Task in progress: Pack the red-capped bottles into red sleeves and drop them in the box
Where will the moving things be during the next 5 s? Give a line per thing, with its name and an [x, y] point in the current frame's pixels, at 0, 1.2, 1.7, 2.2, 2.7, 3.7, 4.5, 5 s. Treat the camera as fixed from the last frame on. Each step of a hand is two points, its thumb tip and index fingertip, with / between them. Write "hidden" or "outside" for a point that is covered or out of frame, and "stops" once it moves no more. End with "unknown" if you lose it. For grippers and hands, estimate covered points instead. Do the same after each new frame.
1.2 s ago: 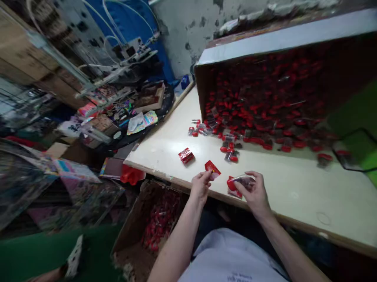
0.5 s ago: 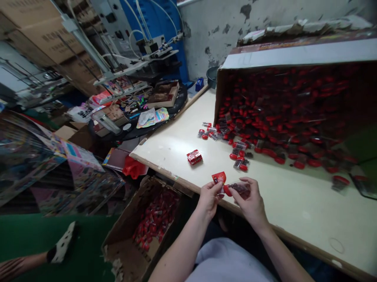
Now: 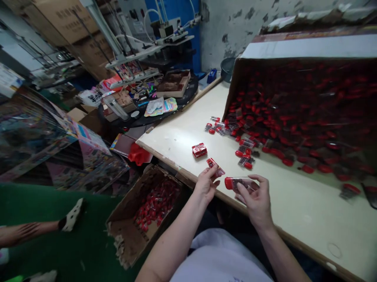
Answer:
red printed sleeve: [215, 167] [220, 178] [221, 178] [224, 172] [225, 175] [219, 173] stops
red-capped clear bottle: [238, 184] [241, 186] [241, 185] [233, 187] [235, 189] [228, 186] [224, 187] [225, 185]
left hand: [217, 165]/[216, 170] [228, 181]/[228, 183] [230, 182]/[229, 181] [231, 181]/[230, 181] [233, 184]/[233, 184] [226, 183]/[229, 183] [222, 184]/[224, 187] [225, 181]/[225, 185]
right hand: [239, 185]/[249, 178] [244, 187]/[253, 184] [244, 187]/[252, 185] [240, 193]/[242, 189] [240, 194]/[239, 189] [232, 193]/[233, 187] [229, 190]/[228, 187] [228, 190]/[229, 186]

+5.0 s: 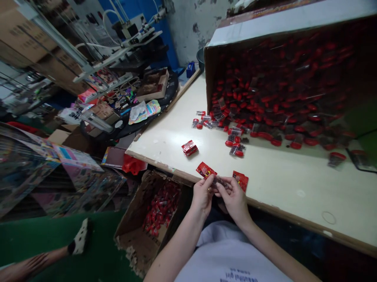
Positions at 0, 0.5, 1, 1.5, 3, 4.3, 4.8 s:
red printed sleeve: hidden hidden hidden hidden hidden [234, 178] [216, 167]
red-capped clear bottle: hidden hidden hidden hidden [236, 152] [257, 170] [243, 179]
left hand: [214, 176]/[216, 179] [212, 175]/[217, 176] [205, 172]/[213, 176] [215, 179]/[223, 181] unknown
right hand: [218, 185]/[220, 180] [214, 186]/[215, 182] [214, 187]/[215, 176] [220, 190]/[222, 175] [238, 151]/[231, 149] [253, 174]/[255, 170] [239, 183]/[240, 177]

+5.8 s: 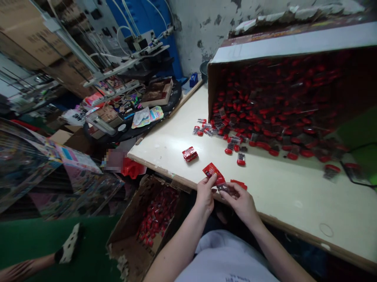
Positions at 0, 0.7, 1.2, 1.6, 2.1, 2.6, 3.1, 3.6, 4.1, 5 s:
red printed sleeve: [211, 172] [214, 171] [215, 174] [212, 175] [212, 174] [209, 174] [208, 175] [207, 176] [203, 177] [209, 181]
red-capped clear bottle: [223, 186] [225, 184] [223, 187] [220, 188] [218, 186] [214, 185] [215, 186] [213, 191] [208, 188] [214, 190]
left hand: [216, 175]/[218, 176] [224, 179]/[225, 179] [225, 182]/[225, 182] [221, 182]/[223, 183] [218, 180]/[222, 182] [213, 179]/[217, 182] [212, 181]/[218, 186] [212, 183]/[211, 186] [202, 182]/[209, 185] [211, 185]/[216, 188]
right hand: [222, 192]/[223, 185] [223, 190]/[223, 183] [224, 192]/[220, 188] [221, 195]/[222, 189] [219, 191]/[224, 186] [215, 191]/[222, 185] [215, 190]/[223, 187] [212, 192]/[220, 190] [209, 192]/[216, 184] [216, 193]/[218, 179]

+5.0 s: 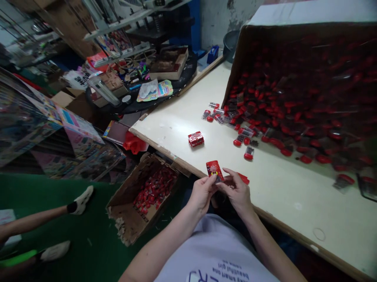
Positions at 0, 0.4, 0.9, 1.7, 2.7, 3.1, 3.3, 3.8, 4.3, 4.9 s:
red printed sleeve: [214, 170] [211, 169] [216, 171] [161, 172] hidden hidden hidden hidden hidden hidden
red printed sleeve: hidden hidden hidden hidden [237, 179] [224, 164] [222, 161] [226, 163] stops
red-capped clear bottle: [249, 153] [249, 153] [249, 153] [249, 153] [249, 179] [254, 180] [240, 182] [235, 180] [234, 178] [233, 178]
left hand: [217, 175]/[221, 178] [213, 173]/[218, 175] [218, 176]/[223, 177] [164, 176]/[162, 176] [234, 179]/[231, 185] [228, 163]/[225, 165] [225, 158]/[223, 162] [227, 162]/[227, 166] [233, 168]/[235, 173] [231, 169]/[233, 173]
right hand: [219, 182]/[223, 169] [221, 180]/[224, 168] [222, 184]/[222, 173] [258, 155]/[257, 150] [248, 182]/[249, 182] [252, 185]/[251, 182] [239, 188]/[238, 182] [231, 184]/[231, 181] stops

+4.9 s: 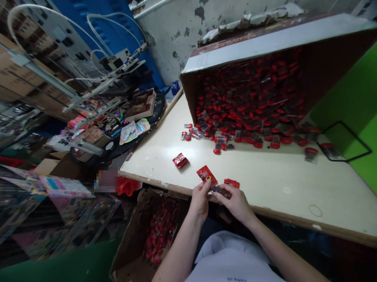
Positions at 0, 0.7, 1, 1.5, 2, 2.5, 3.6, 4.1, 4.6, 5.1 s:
red printed sleeve: [206, 175] [202, 177] [202, 177] [200, 180] [200, 178] [204, 181] [200, 184] [199, 187] [198, 189] [198, 190]
red-capped clear bottle: [217, 187] [215, 190] [211, 189] [208, 190] [208, 191] [211, 189] [211, 188] [208, 187] [207, 189] [208, 190]
left hand: [210, 180]/[215, 183] [209, 182]/[211, 185] [206, 183]/[212, 186] [205, 186]/[208, 191] [202, 183]/[209, 185] [209, 189]/[214, 190] [201, 185]/[204, 185] [201, 188]/[198, 179] [201, 190]/[196, 186] [204, 190]/[199, 187]
right hand: [215, 193]/[214, 192] [213, 193]/[211, 190] [209, 194]/[210, 196] [207, 194]/[213, 188] [213, 199]/[211, 181] [214, 194]/[212, 183] [209, 191]/[209, 184] [211, 191]/[211, 180] [216, 194]/[210, 185] [215, 194]/[212, 190]

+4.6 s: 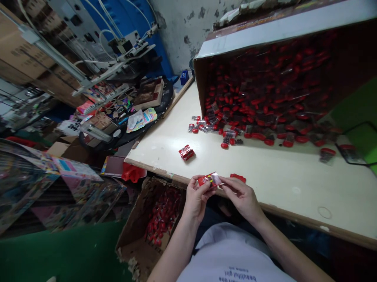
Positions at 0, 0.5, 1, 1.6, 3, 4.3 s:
red printed sleeve: [206, 180] [206, 182] [209, 186] [215, 185] [214, 180] [218, 184]
red-capped clear bottle: [216, 181] [216, 182] [219, 187] [221, 186] [219, 185] [225, 190]
left hand: [210, 182]/[204, 178] [213, 182]/[207, 178] [215, 187]/[210, 181] [219, 188]/[216, 179] [214, 186]/[210, 176] [210, 180]/[211, 177]
right hand: [224, 187]/[219, 178] [223, 187]/[220, 182] [227, 190]/[229, 191] [223, 186]/[221, 180] [224, 183]/[223, 180] [230, 181]/[222, 179]

